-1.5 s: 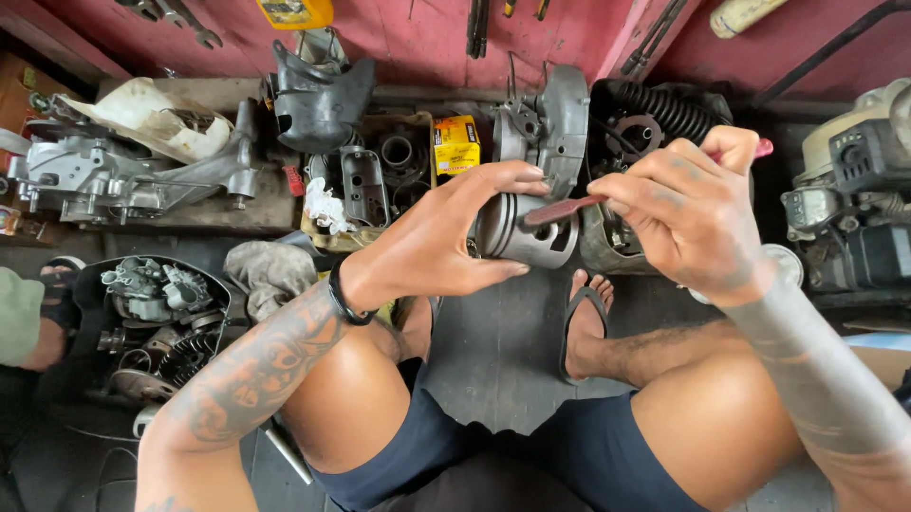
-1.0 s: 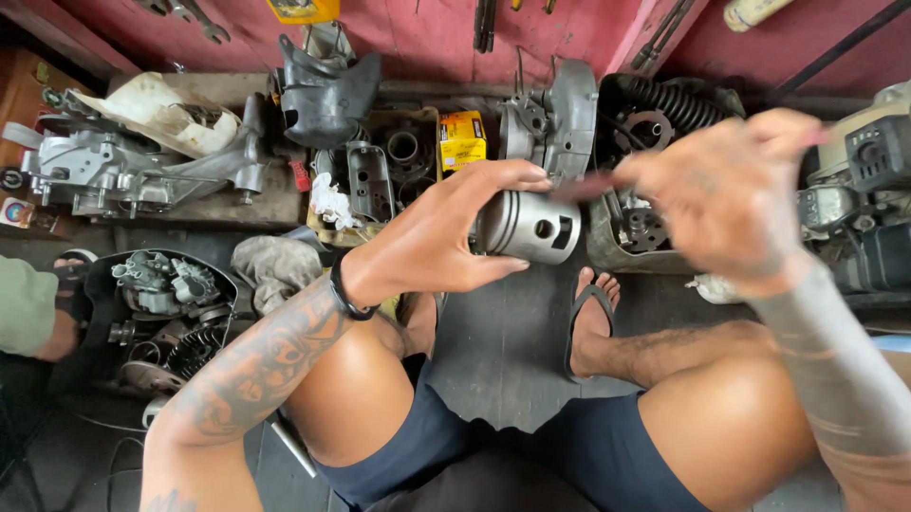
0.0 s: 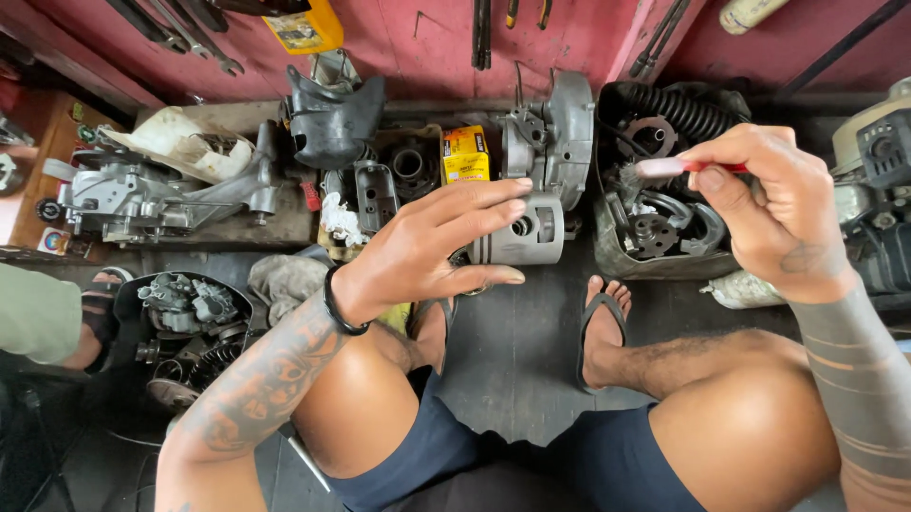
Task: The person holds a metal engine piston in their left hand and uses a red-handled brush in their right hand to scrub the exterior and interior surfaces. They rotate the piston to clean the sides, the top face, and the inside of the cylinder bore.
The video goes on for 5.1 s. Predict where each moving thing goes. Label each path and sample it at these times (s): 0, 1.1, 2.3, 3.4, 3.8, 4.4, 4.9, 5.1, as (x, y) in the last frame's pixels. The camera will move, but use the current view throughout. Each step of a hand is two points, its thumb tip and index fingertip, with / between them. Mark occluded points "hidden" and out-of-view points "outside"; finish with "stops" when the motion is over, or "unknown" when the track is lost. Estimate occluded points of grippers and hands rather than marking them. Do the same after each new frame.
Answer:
silver metal engine piston: (518, 230) (483, 210) (467, 235) (499, 230) (512, 225) (500, 218) (496, 221) (491, 216)
red-handled brush: (712, 168) (682, 175) (647, 236) (585, 247) (583, 241) (567, 234) (579, 237) (595, 244)
left hand: (515, 281)/(521, 211) (446, 213)/(479, 144) (442, 200)/(483, 162) (501, 187)/(498, 193) (508, 174)/(497, 205) (503, 172)/(495, 197) (494, 187)/(496, 189) (492, 189)/(501, 182)
right hand: (702, 169)/(683, 164) (676, 178)/(657, 170) (648, 243)/(649, 234) (580, 260)/(572, 258) (570, 250)/(563, 246) (550, 246)/(539, 239) (565, 248)/(549, 238) (595, 251)/(577, 243)

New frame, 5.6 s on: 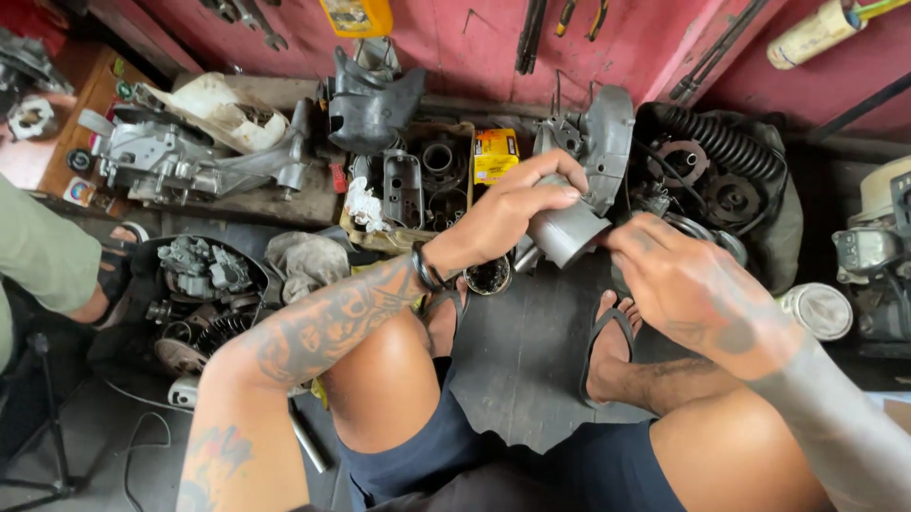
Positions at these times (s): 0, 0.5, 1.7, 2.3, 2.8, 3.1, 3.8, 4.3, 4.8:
silver metal engine piston: (564, 223) (564, 215) (515, 189) (529, 187) (500, 172) (512, 179) (526, 202) (557, 230) (533, 180)
red-handled brush: (633, 252) (636, 259) (619, 283) (667, 258) (616, 292) (664, 242) (716, 212) (682, 217) (765, 182)
left hand: (572, 194)/(580, 194) (571, 195)/(582, 186) (511, 159)/(531, 154) (513, 153)/(542, 151) (485, 149)/(506, 136) (484, 154)/(502, 146) (513, 156)/(536, 174) (546, 204)/(564, 205) (514, 139)/(534, 188)
right hand: (619, 260)/(610, 255) (615, 259)/(608, 254) (602, 287)/(594, 285) (675, 275)/(660, 246) (632, 321)/(597, 284) (680, 255)/(661, 231) (718, 213)/(702, 207) (638, 211)/(626, 209) (765, 182)/(752, 183)

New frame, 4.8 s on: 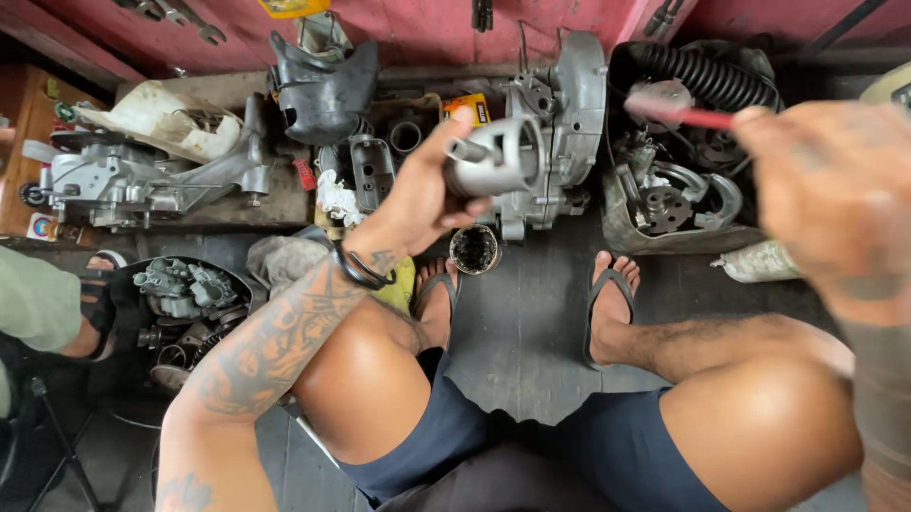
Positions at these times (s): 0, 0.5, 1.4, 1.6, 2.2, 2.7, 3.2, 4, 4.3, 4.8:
silver metal engine piston: (494, 158) (521, 216) (482, 207) (498, 227) (507, 220) (451, 172) (469, 181) (494, 198) (433, 175) (424, 179)
red-handled brush: (754, 125) (654, 176) (719, 144) (679, 192) (659, 199) (665, 186) (714, 172) (606, 236) (615, 236) (555, 274)
left hand: (465, 114)/(497, 166) (507, 156)/(515, 232) (472, 163)/(484, 236) (494, 171)/(496, 260) (491, 161)/(499, 207) (415, 130)/(434, 157) (445, 126)/(477, 201) (466, 184)/(504, 148) (389, 162)/(431, 121) (380, 174)/(425, 135)
right hand: (754, 125)/(740, 127) (616, 176)/(588, 181) (731, 156)/(687, 147) (594, 200)/(597, 203) (602, 199)/(589, 200) (672, 173)/(640, 181) (638, 163)/(678, 185) (633, 237)/(590, 235) (644, 258)/(610, 218) (566, 297)/(558, 272)

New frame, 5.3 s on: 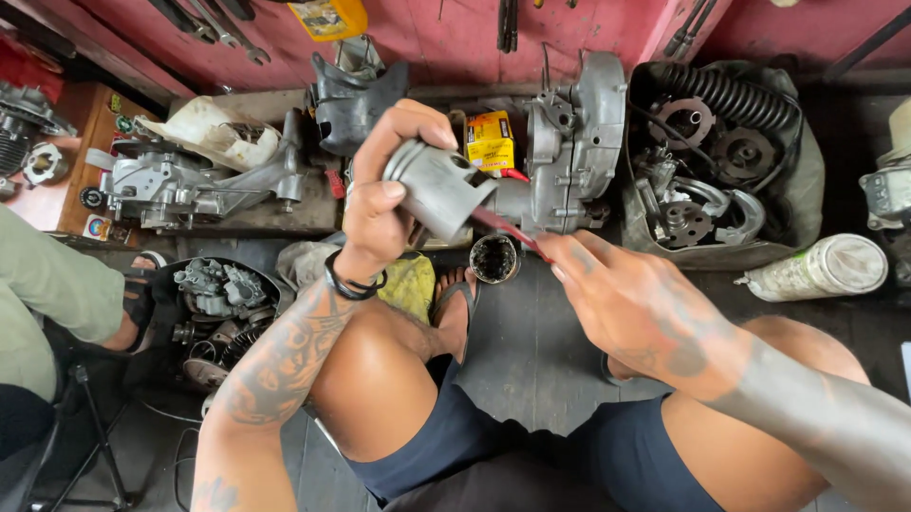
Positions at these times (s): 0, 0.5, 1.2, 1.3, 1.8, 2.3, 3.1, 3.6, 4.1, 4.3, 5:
silver metal engine piston: (438, 189) (454, 183) (469, 165) (463, 161) (478, 178) (469, 162) (468, 161) (466, 165) (476, 159) (538, 194) (535, 194)
red-handled brush: (558, 263) (552, 249) (556, 240) (565, 247) (550, 250) (555, 253) (556, 247) (560, 251) (641, 217) (629, 220) (625, 220)
left hand: (396, 185)/(443, 149) (411, 178)/(452, 140) (428, 158)/(468, 125) (424, 160)/(461, 121) (436, 175)/(478, 136) (432, 166)/(464, 120) (433, 164)/(468, 121) (431, 165)/(466, 119) (445, 139)/(480, 121) (515, 163)/(536, 163) (510, 156)/(532, 166)
right hand: (560, 277)/(543, 250) (552, 270)/(537, 235) (555, 257)/(540, 223) (570, 260)/(551, 224) (545, 255)/(532, 221) (557, 264)/(546, 233) (568, 266)/(553, 230) (562, 260)/(541, 226) (658, 234)/(630, 199) (638, 228)/(603, 217) (630, 228)/(586, 202)

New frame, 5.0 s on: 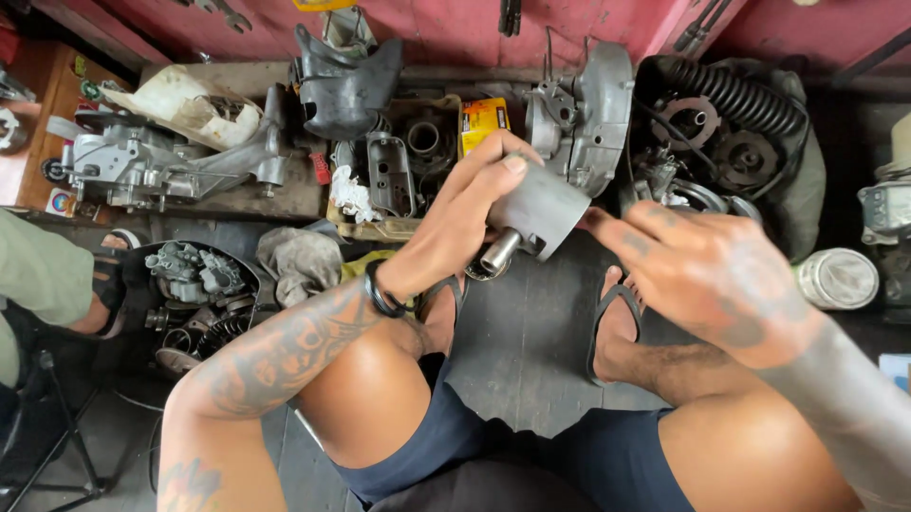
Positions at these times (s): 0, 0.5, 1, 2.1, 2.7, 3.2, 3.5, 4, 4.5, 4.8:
silver metal engine piston: (539, 208) (475, 171) (468, 172) (479, 192) (504, 205) (458, 162) (518, 205) (467, 163) (526, 211) (537, 210)
red-handled brush: (633, 239) (658, 217) (680, 231) (576, 263) (566, 270) (600, 246) (572, 259) (673, 170) (565, 192) (564, 194)
left hand: (516, 166)/(538, 176) (445, 131)/(480, 131) (421, 145)/(472, 127) (434, 173)/(488, 146) (492, 166)/(523, 158) (425, 108)/(474, 106) (498, 165)/(534, 152) (439, 116)/(480, 113) (512, 147)/(552, 156) (484, 117)/(567, 149)
right hand: (638, 247)/(594, 217) (655, 216)/(651, 198) (691, 242)/(689, 227) (584, 281)/(566, 258) (558, 283)/(573, 280) (623, 280)/(615, 245) (564, 266)/(566, 247) (660, 219)/(668, 187) (555, 242)/(571, 202) (581, 227)/(577, 193)

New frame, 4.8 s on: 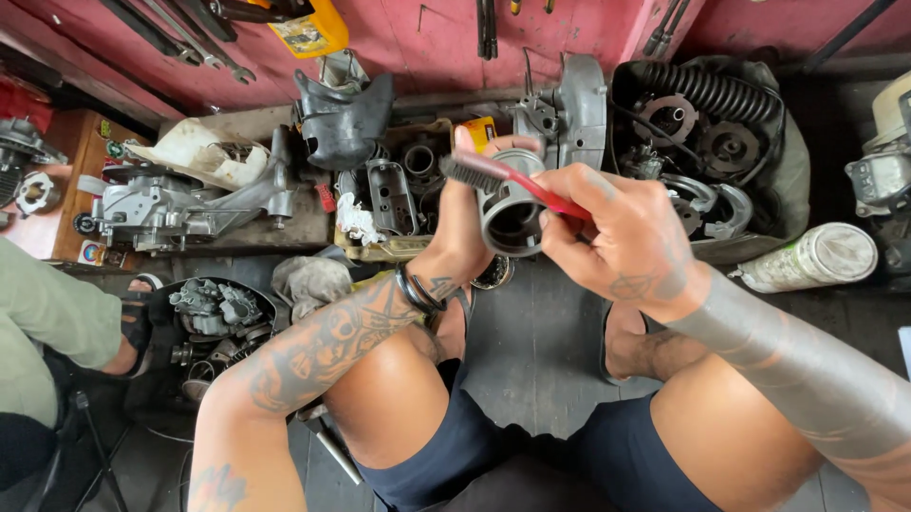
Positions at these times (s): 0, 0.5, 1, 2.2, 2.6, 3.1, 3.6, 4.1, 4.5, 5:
silver metal engine piston: (515, 208) (523, 196) (489, 184) (542, 211) (549, 226) (543, 228) (543, 224) (544, 229) stops
red-handled brush: (534, 189) (548, 209) (754, 94) (625, 193) (625, 207) (654, 177) (654, 181) (630, 205) (649, 188) (648, 188)
left hand: (458, 130)/(537, 151) (483, 135)/(547, 165) (433, 126)/(498, 140) (525, 245)/(566, 178) (572, 241)/(573, 189) (530, 258)/(563, 192) (538, 257)/(562, 188) (542, 263)/(564, 193) stops
right hand: (553, 217)/(545, 186) (560, 214)/(537, 182) (703, 124)/(700, 92) (604, 223)/(591, 198) (595, 228)/(602, 217) (615, 194)/(624, 187) (607, 201)/(612, 185) (589, 227)/(595, 207) (610, 203)/(615, 187) (603, 206)/(605, 184)

